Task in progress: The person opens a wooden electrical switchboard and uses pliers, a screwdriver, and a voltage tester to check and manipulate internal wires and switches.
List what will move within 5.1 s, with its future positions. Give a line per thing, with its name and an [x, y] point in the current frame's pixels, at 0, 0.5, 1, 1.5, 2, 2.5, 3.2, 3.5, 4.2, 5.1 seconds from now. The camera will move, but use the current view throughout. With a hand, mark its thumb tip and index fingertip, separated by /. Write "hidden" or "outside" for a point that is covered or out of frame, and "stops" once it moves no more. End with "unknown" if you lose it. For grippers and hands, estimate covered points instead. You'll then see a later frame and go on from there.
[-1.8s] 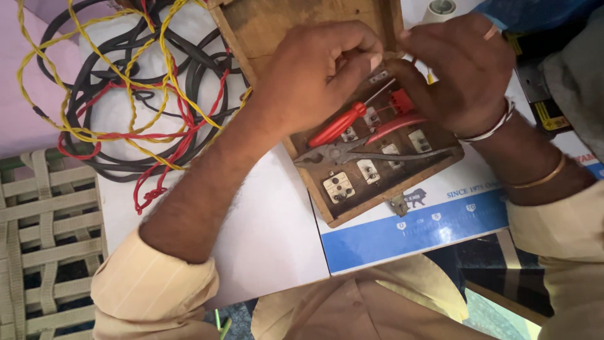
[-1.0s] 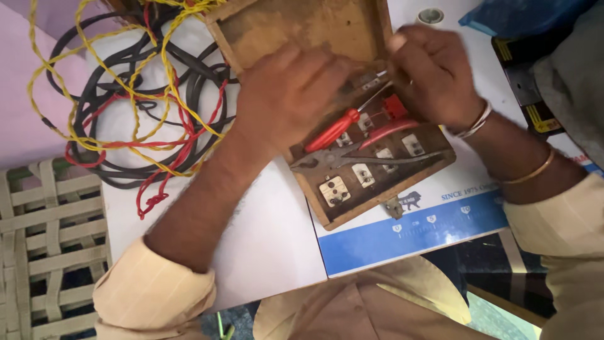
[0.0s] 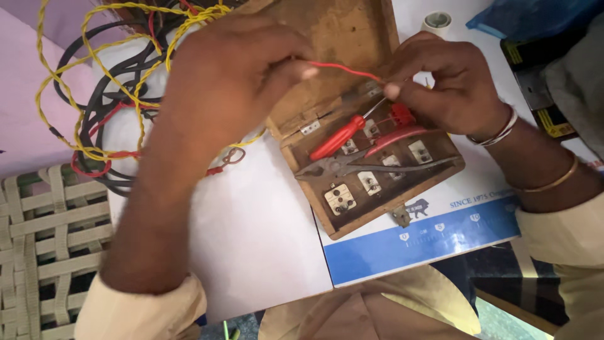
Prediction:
short red wire: [340, 67] [321, 60] [362, 52] [365, 65] [372, 71] [367, 73] [391, 124] [386, 127] hidden [367, 78]
left hand: [308, 74]/[297, 59] [297, 68]/[303, 47] [341, 67]/[327, 18] [338, 59]/[337, 50] [358, 82]/[355, 57] [347, 72]/[350, 61] [358, 84]/[359, 72] [369, 92]/[365, 82] [366, 79]/[366, 68] [365, 88]/[365, 73]
right hand: [392, 91]/[397, 94] [376, 92]/[377, 73] [387, 75]/[382, 74] [380, 92]/[372, 79] [376, 91]/[370, 84] [370, 92]/[371, 79] [375, 90]/[373, 85] [370, 94]/[368, 95] [401, 69]/[401, 56] [389, 74]/[379, 72]

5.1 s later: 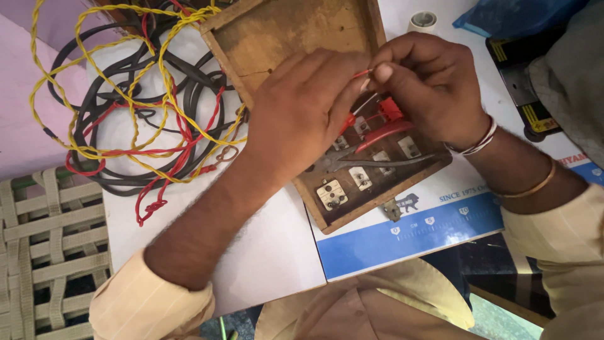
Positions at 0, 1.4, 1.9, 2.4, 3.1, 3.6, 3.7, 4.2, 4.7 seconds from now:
left hand: [359, 82]/[358, 68] [359, 81]/[359, 71] [365, 94]/[371, 79] [355, 82]/[358, 75] [348, 84]/[351, 74] [361, 89]/[366, 71] [359, 89]/[362, 74] [350, 103]/[366, 75] [350, 98]/[360, 74]
right hand: [382, 69]/[374, 67] [375, 80]/[383, 72] [384, 87]/[386, 86] [370, 83]/[381, 78] [368, 81]/[377, 68] [374, 82]/[384, 80] [376, 84]/[384, 81] [381, 82]/[375, 80] [382, 79]/[373, 77]

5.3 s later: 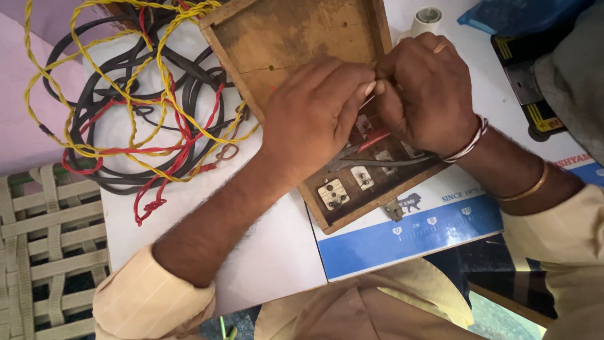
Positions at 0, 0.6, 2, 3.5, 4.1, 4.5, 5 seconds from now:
metal pliers with one red handle: [353, 158] [349, 158] [459, 48] [436, 33] [435, 33] [437, 32] [437, 38]
left hand: [365, 88]/[367, 79] [320, 28]/[311, 29] [308, 13]/[300, 24] [323, 67]/[335, 33] [330, 59]/[337, 36] [328, 63]/[340, 35] [338, 66]/[347, 39]
right hand: [376, 80]/[384, 75] [378, 177]/[351, 145] [452, 43]/[431, 21] [482, 59]/outside [486, 57]/outside [487, 55]/[457, 1] [490, 48]/[459, 35]

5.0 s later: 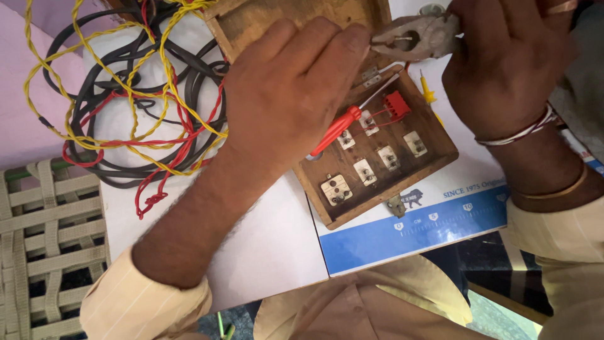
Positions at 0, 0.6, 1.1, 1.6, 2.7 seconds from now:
metal pliers with one red handle: [444, 35] [418, 58] [436, 38] [448, 34] [437, 42]
left hand: [346, 61]/[358, 34] [356, 62]/[350, 55] [350, 47]/[344, 55] [348, 46]/[338, 73] [350, 55]/[322, 84]
right hand: [495, 46]/[465, 32] [424, 72]/[405, 16] [481, 55]/outside [506, 46]/outside [499, 44]/[449, 1]

